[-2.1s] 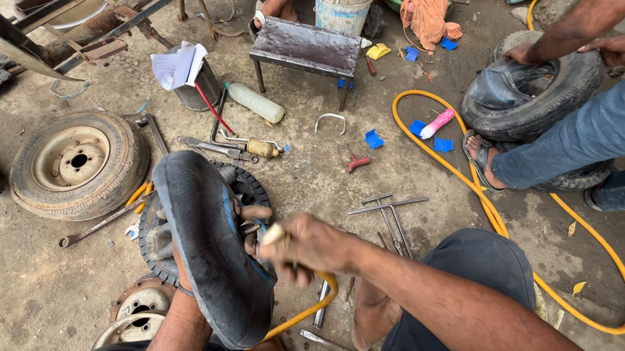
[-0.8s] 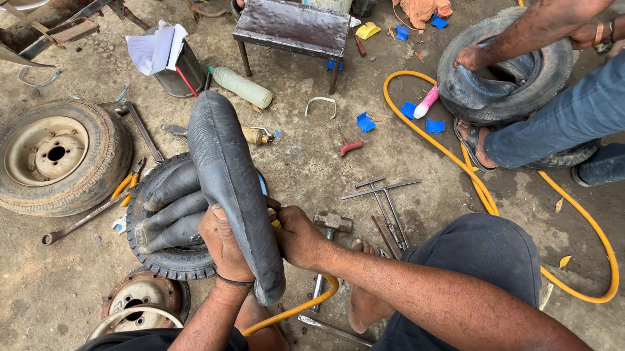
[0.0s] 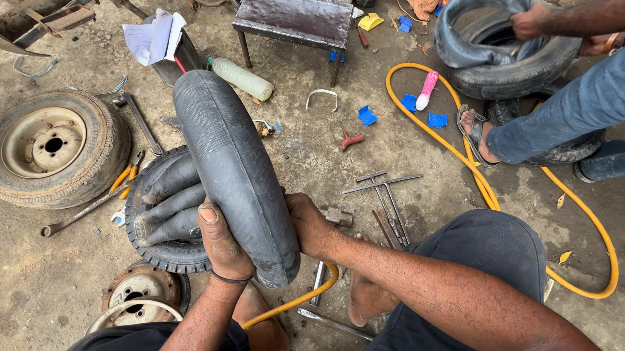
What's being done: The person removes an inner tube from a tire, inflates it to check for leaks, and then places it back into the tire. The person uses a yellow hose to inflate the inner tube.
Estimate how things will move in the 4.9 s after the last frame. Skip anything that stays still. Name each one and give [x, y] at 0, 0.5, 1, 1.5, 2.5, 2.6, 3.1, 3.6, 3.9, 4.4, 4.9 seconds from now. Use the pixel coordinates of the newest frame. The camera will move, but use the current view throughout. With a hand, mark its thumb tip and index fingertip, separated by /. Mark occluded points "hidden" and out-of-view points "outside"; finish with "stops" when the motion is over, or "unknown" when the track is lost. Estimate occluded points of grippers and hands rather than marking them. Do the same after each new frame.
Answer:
gray rubber inner tube with blue stripe: [234, 175] [251, 197] [249, 171] [253, 171] [259, 182] [259, 179] [258, 179] [259, 179] [258, 177] [241, 182] [229, 195]
yellow air hose: [312, 293] [320, 293] [316, 288] [318, 284] [307, 292] [306, 294] [309, 292] [309, 292] [309, 291] [222, 309] [222, 309]
left hand: [205, 216]/[243, 184] [234, 184]/[234, 183] [264, 219]/[221, 165] [258, 229]/[221, 171] [259, 221]/[235, 165] [258, 222]/[236, 165] [248, 226]/[231, 170] [246, 227]/[232, 171] [243, 223]/[233, 168] [213, 171]/[194, 154] [159, 185]/[209, 160]
right hand: [269, 218]/[263, 223] [278, 186]/[273, 207] [276, 189]/[268, 196] [282, 195]/[270, 202] [291, 187]/[286, 197] [291, 186]/[286, 197] [291, 189]/[286, 199] [291, 187]/[284, 197] [292, 184]/[285, 193] [300, 193]/[303, 145] [278, 266]/[275, 163]

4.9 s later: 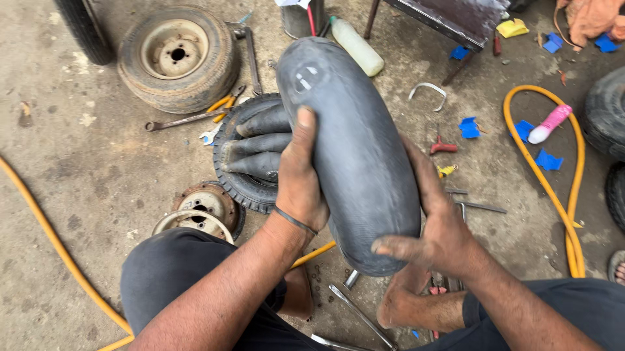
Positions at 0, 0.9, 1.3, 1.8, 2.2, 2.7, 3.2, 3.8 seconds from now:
gray rubber inner tube with blue stripe: [352, 156] [319, 134] [323, 138] [333, 142] [304, 116] [315, 103] [322, 124] [297, 104]
yellow air hose: [317, 253] [317, 253] [317, 253] [317, 253] [317, 253] [317, 253] [317, 253] [338, 241]
left hand: [305, 122]/[338, 116] [258, 110]/[309, 94] [258, 109]/[308, 87] [286, 127]/[328, 114] [229, 112]/[295, 84] [345, 161]/[333, 103] [355, 174]/[344, 125] [247, 99]/[286, 84]
right hand: [374, 242]/[405, 142] [353, 250]/[394, 143] [354, 247]/[397, 140] [350, 249]/[400, 140] [347, 252]/[397, 151] [382, 225]/[435, 130] [365, 227]/[421, 136] [390, 217]/[388, 184]

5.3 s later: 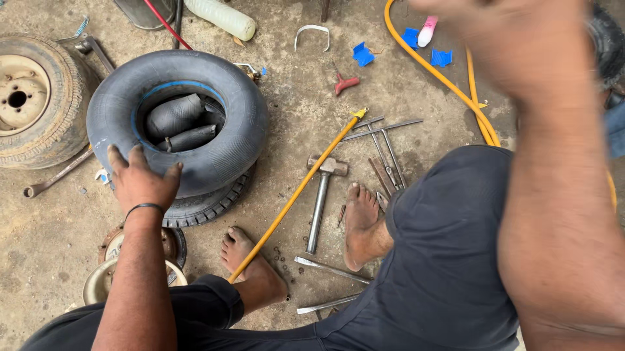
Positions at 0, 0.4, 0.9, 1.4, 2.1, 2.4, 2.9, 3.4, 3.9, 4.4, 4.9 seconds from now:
yellow air hose: [296, 195] [296, 195] [296, 195] [296, 195] [296, 195] [296, 195] [296, 195] [296, 195] [296, 195] [304, 185] [251, 144]
small black treaded tire: [605, 49] [605, 49] [605, 49] [605, 49] [515, 48] [525, 53] [495, 61] [468, 81] stops
long metal T-handle wrench: [393, 156] [393, 156] [398, 132] [452, 115] [514, 67] [535, 51] [480, 62] [429, 152] [410, 191] stops
left hand: [182, 168]/[139, 146] [172, 164]/[152, 146] [172, 186]/[154, 167] [196, 180]/[179, 159] [160, 200]/[159, 193] [199, 191]/[190, 172] [226, 183]/[218, 156] [252, 194]/[245, 163] [230, 217]/[222, 185] [287, 224]/[280, 198] [222, 203]/[211, 203]
right hand: [432, 20]/[428, 8] [409, 169]/[406, 178] [400, 182]/[398, 191] [425, 161]/[421, 171] [540, 68]/[529, 72] [528, 65]/[518, 69] [457, 87]/[446, 94] [411, 182]/[405, 198] [437, 274]/[441, 286] [428, 177]/[432, 177] [353, 165]/[350, 144]

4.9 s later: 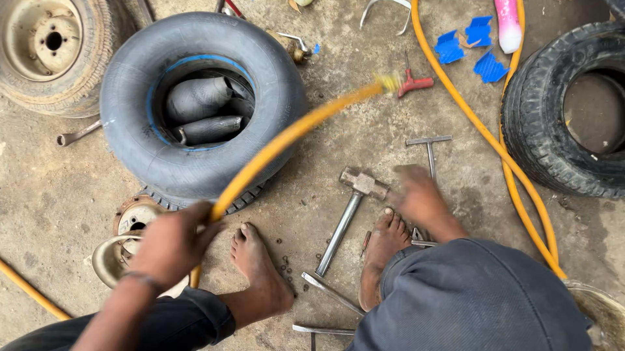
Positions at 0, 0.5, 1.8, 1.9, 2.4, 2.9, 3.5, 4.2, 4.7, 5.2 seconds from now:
yellow air hose: [278, 144] [111, 202] [128, 193] stops
small black treaded tire: [571, 112] [571, 112] [567, 106] [543, 88] [388, 81] [374, 87] [363, 121] [337, 143] [318, 152] [329, 141]
metal-handled sledgehammer: [350, 210] [390, 203] [450, 197] stops
left hand: [221, 228]/[211, 221] [139, 217]/[125, 217] [223, 255]/[214, 211] [216, 278]/[208, 224] [179, 285]/[161, 239] [183, 306]/[166, 258] [261, 282]/[252, 251] [298, 224]/[257, 149] [282, 169]/[233, 105] [289, 159]/[249, 91]
right hand: [394, 195]/[397, 168] [408, 205]/[426, 183] [564, 104]/[567, 103] [562, 80]/[559, 81] [412, 78]/[411, 83] [380, 81]/[401, 73] [360, 152]/[385, 128] [363, 163]/[324, 143] [245, 218]/[248, 193] [264, 199]/[263, 174]

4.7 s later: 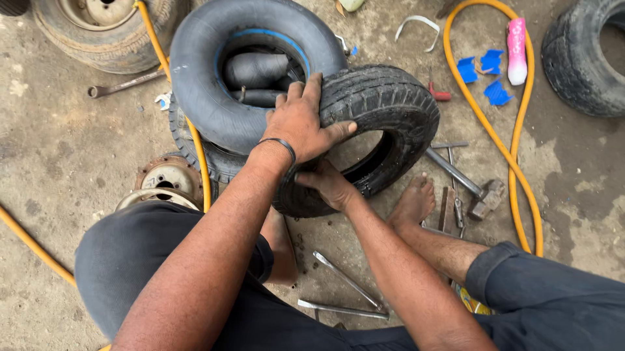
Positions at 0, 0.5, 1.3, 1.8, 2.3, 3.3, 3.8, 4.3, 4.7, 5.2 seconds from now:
small black treaded tire: [363, 132] [368, 124] [392, 129] [397, 136] [396, 126] [379, 121] [385, 123] [380, 126] stops
left hand: [352, 131]/[314, 73] [360, 123]/[331, 63] [380, 147]/[371, 72] [384, 151]/[385, 75] [391, 109]/[362, 52] [360, 138]/[348, 65] [358, 146]/[347, 73] [352, 149]/[344, 75] [345, 154]/[341, 79] [347, 156]/[341, 80]
right hand: [297, 177]/[291, 161] [309, 166]/[302, 149] [319, 213]/[314, 181] [314, 195]/[308, 172] [329, 207]/[326, 177] [315, 178]/[312, 149] [335, 210]/[333, 176] [353, 207]/[356, 182] [330, 208]/[330, 176] [334, 212]/[340, 185]

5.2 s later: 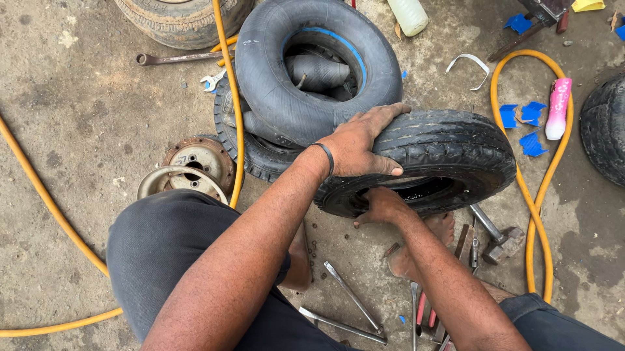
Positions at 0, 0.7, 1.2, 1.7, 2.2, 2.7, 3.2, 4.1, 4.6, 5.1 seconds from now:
small black treaded tire: [425, 158] [424, 162] [424, 170] [424, 174] [430, 171] [391, 151] [390, 160] [393, 168] [397, 177] [397, 175]
left hand: [399, 180]/[409, 104] [397, 184]/[410, 109] [395, 196]/[414, 120] [394, 201]/[416, 123] [410, 192]/[419, 120] [371, 116]/[375, 105] [385, 132]/[381, 113] [392, 135]/[392, 139] [393, 157]/[390, 143] [380, 152]/[389, 141]
right hand: [357, 228]/[365, 202] [354, 227]/[361, 201] [351, 228]/[358, 202] [349, 227]/[357, 195] [354, 231]/[356, 189] [398, 161]/[377, 136] [425, 159]/[389, 129] [449, 158]/[411, 127] [454, 179]/[418, 144] [449, 175]/[417, 142]

